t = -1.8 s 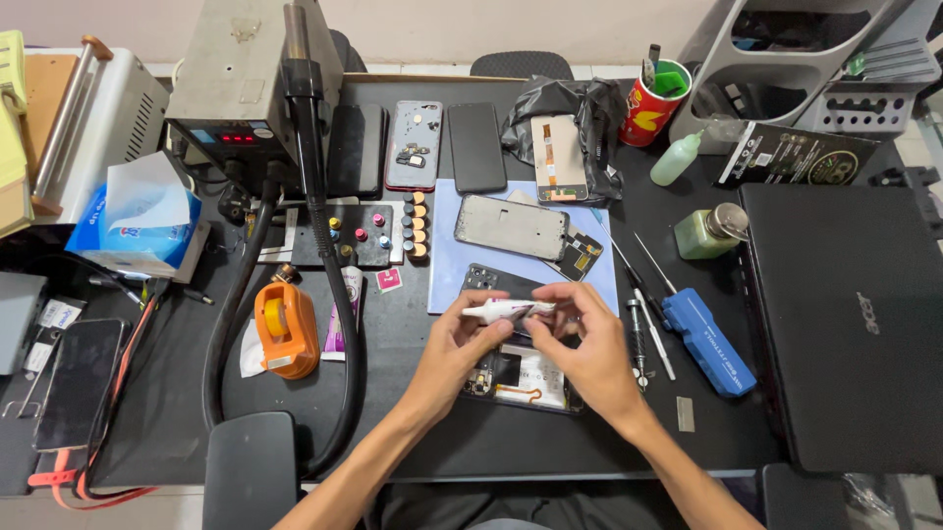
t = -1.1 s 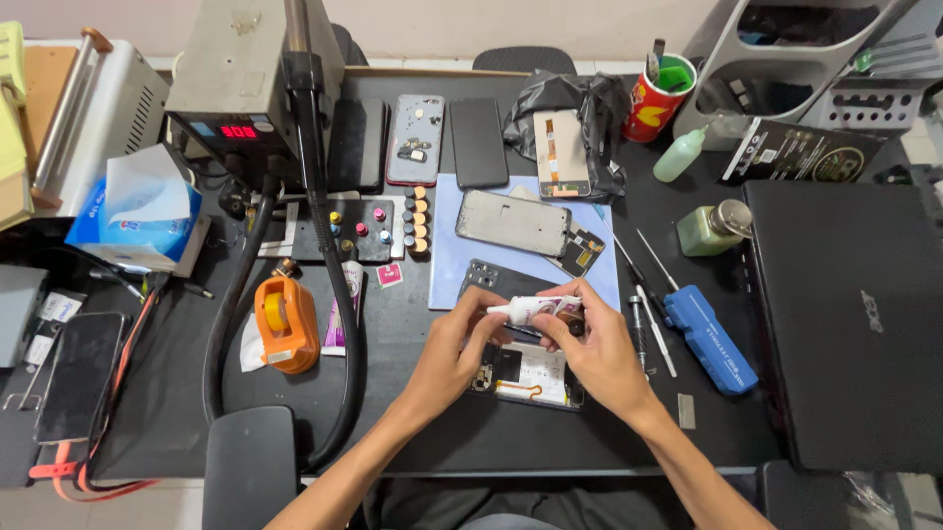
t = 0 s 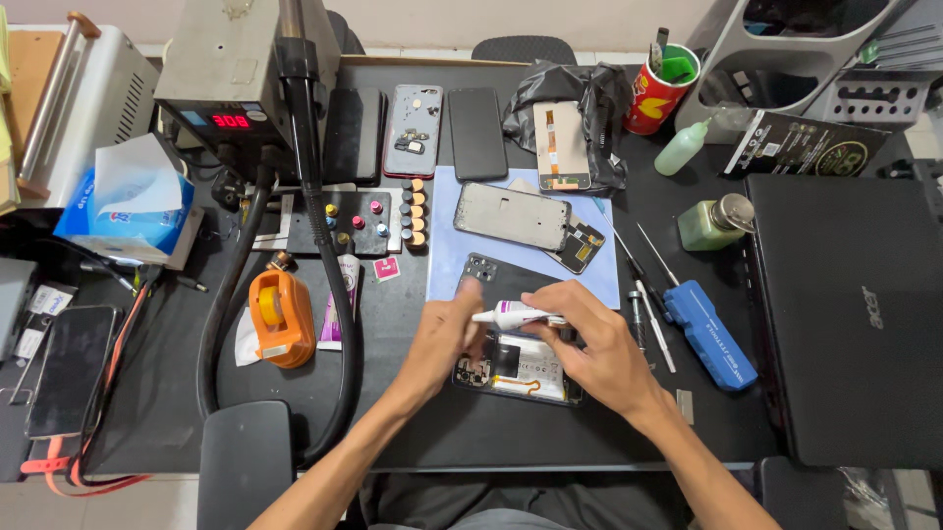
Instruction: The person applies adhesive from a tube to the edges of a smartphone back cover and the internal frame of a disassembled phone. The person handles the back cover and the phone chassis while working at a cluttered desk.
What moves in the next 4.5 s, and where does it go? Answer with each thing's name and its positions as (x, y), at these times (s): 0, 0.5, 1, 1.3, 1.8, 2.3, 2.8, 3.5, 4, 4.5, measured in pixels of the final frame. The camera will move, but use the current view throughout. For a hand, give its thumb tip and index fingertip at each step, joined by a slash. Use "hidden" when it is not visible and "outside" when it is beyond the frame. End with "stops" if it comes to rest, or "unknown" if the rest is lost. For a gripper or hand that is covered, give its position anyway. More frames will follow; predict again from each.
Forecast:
white and purple adhesive tube: (526, 315) (527, 311) (559, 295) (573, 277) (568, 295) (570, 294) (595, 281) (583, 304) (585, 293) (567, 290)
small white tube cap: (483, 317) (490, 312) (459, 301) (431, 290) hidden hidden hidden (418, 284) stops
black smartphone back cover: (519, 287) (519, 287) (519, 287) (519, 287) (519, 287) (516, 293) (485, 301) (494, 355) stops
left hand: (468, 279)/(465, 334) (485, 296)/(475, 342) (467, 302)/(448, 304) (441, 297)/(420, 281) (488, 322)/(461, 251) (488, 324)/(469, 253) (438, 272)/(462, 235) (476, 295)/(535, 315) stops
right hand: (532, 330)/(529, 295) (534, 327)/(528, 297) (553, 311)/(557, 281) (571, 293)/(569, 278) (574, 299)/(564, 291) (569, 304)/(567, 288) (602, 289)/(595, 273) (574, 326)/(587, 294) (593, 301)/(589, 285) (598, 312)/(566, 277)

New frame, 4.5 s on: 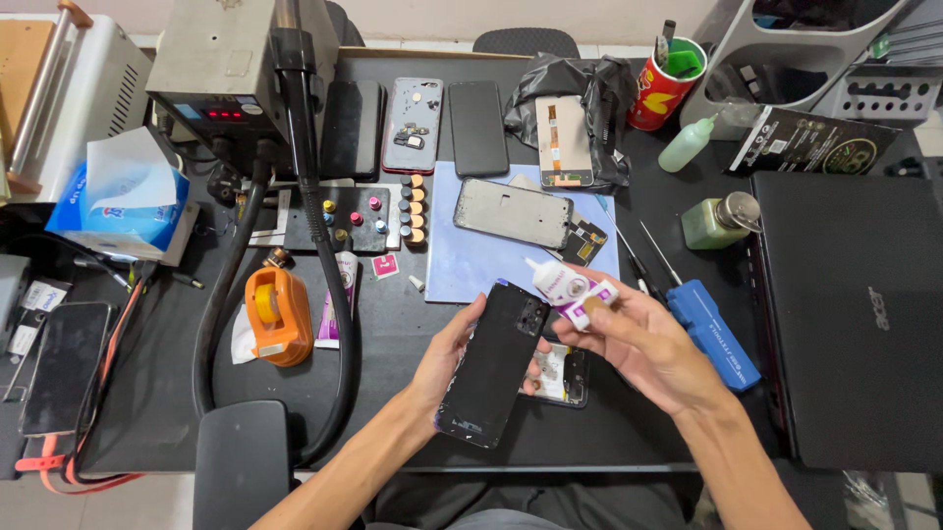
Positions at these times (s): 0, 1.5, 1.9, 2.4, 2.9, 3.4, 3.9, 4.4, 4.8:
white and purple adhesive tube: (569, 289) (581, 302) (570, 309) stops
left hand: (479, 295)/(537, 320) (482, 299)/(543, 323) (492, 309)/(550, 332) (499, 317)/(551, 347) stops
right hand: (600, 312)/(567, 275) (588, 324)/(564, 282) (558, 346)/(563, 290) stops

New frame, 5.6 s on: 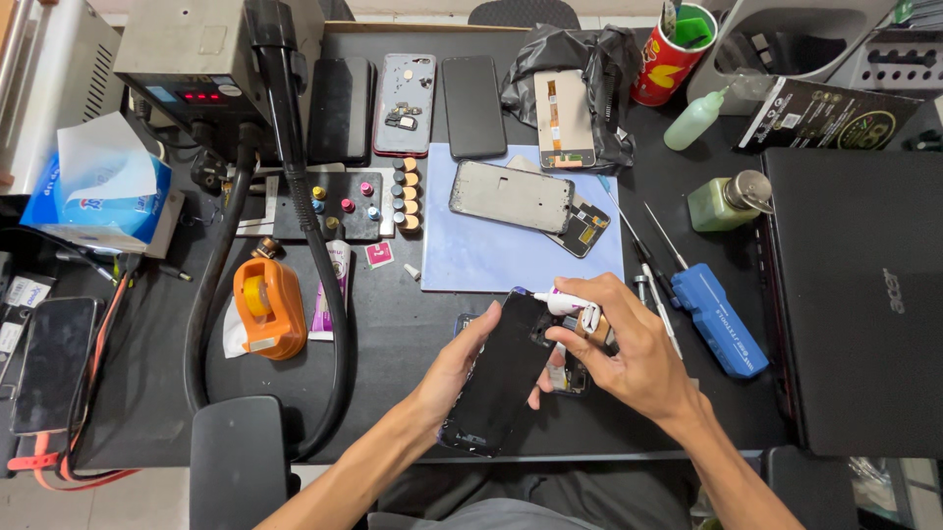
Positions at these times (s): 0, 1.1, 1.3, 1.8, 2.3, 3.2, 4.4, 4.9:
left hand: (492, 306)/(552, 345) (487, 298)/(554, 323) (485, 297)/(552, 322) (483, 295)/(549, 324) (480, 293)/(548, 322) (473, 288)/(542, 314) (470, 284)/(539, 308) (468, 284)/(536, 306)

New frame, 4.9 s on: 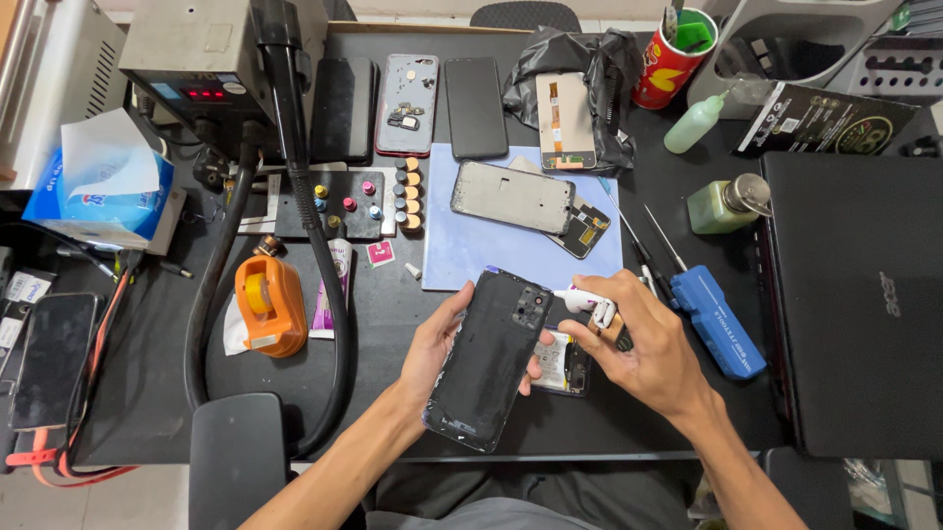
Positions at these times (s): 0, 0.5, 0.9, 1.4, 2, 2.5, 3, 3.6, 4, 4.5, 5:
white and purple adhesive tube: (586, 303) (586, 303) (586, 305) (581, 308) (577, 313) (572, 316) (567, 319) (561, 325) (557, 328) (550, 333) (546, 336)
black smartphone back cover: (488, 359) (486, 359) (486, 358) (486, 356) (485, 356) (482, 354) (482, 351) (481, 346) (480, 346) (477, 341) (476, 337)
left hand: (469, 284)/(538, 306) (466, 283)/(533, 304) (466, 283)/(533, 304) (465, 281)/(532, 303) (461, 282)/(526, 301) (460, 279)/(524, 300) (459, 277)/(522, 297) (457, 275)/(518, 298) (456, 275)/(511, 303) (454, 271)/(513, 294) (452, 268)/(513, 291)
right hand: (566, 330)/(581, 283) (565, 331)/(580, 283) (565, 334)/(579, 285) (562, 338)/(574, 289) (559, 342)/(569, 293) (555, 344)/(564, 295) (550, 349)/(559, 298) (544, 353)/(554, 302) (543, 355)/(550, 305) (536, 363)/(544, 311) (531, 368)/(534, 313)

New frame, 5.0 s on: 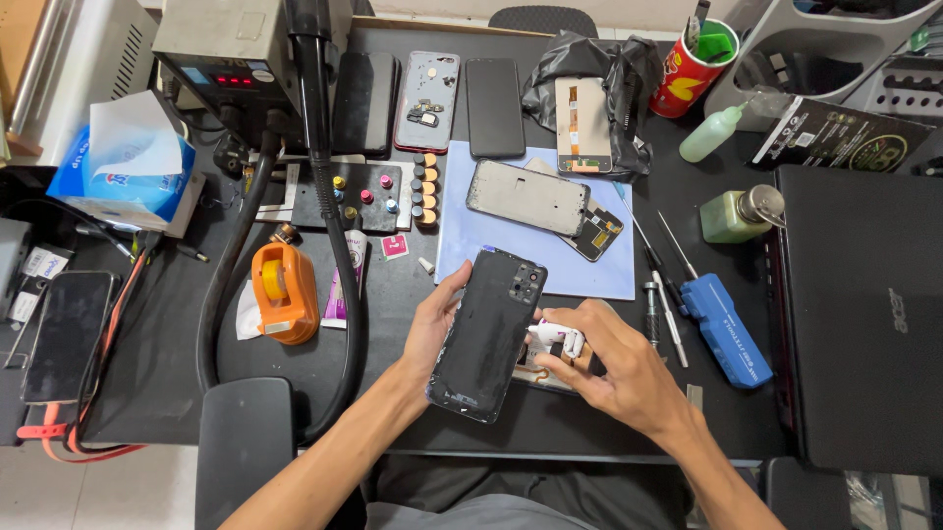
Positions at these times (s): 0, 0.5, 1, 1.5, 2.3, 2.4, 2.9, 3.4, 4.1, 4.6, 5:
white and purple adhesive tube: (557, 336) (553, 341) (546, 346) (541, 350) (533, 359) (532, 361) (525, 368) (522, 375) (520, 380) stops
black smartphone back cover: (486, 334) (486, 332) (483, 328) (481, 326) (479, 321) (479, 321) (475, 316) (473, 311) (470, 303) stops
left hand: (465, 264)/(524, 290) (464, 263)/(521, 289) (461, 258)/(524, 283) (459, 256)/(520, 277) (454, 253)/(518, 275) (453, 252)/(517, 275) (448, 250)/(512, 269) (445, 246)/(512, 271) (441, 240)/(505, 258) stops
right hand: (540, 366)/(546, 312) (536, 371)/(541, 316) (533, 376)/(538, 324) (529, 382)/(529, 328) (520, 391)/(523, 336) (519, 392)/(523, 337) (513, 399)/(514, 347) (509, 405)/(508, 355) (509, 413)/(507, 361) stops

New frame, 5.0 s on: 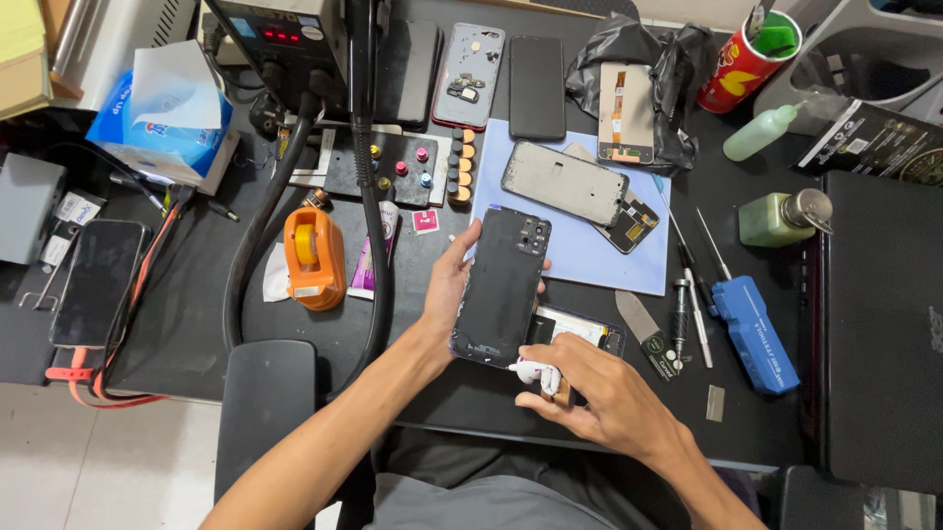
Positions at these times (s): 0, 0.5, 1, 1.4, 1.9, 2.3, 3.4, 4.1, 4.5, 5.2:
black smartphone back cover: (500, 287) (509, 291) (516, 295) (519, 299) (522, 302) (525, 305) (530, 310) (533, 315) stops
left hand: (476, 222)/(540, 248) (486, 225)/(546, 252) (493, 228)/(552, 254) (496, 234)/(555, 261) (497, 236)/(553, 268) (500, 241)/(555, 271) (503, 246)/(561, 284) (506, 250)/(567, 286) (505, 252)/(566, 284) (510, 255)/(571, 296)

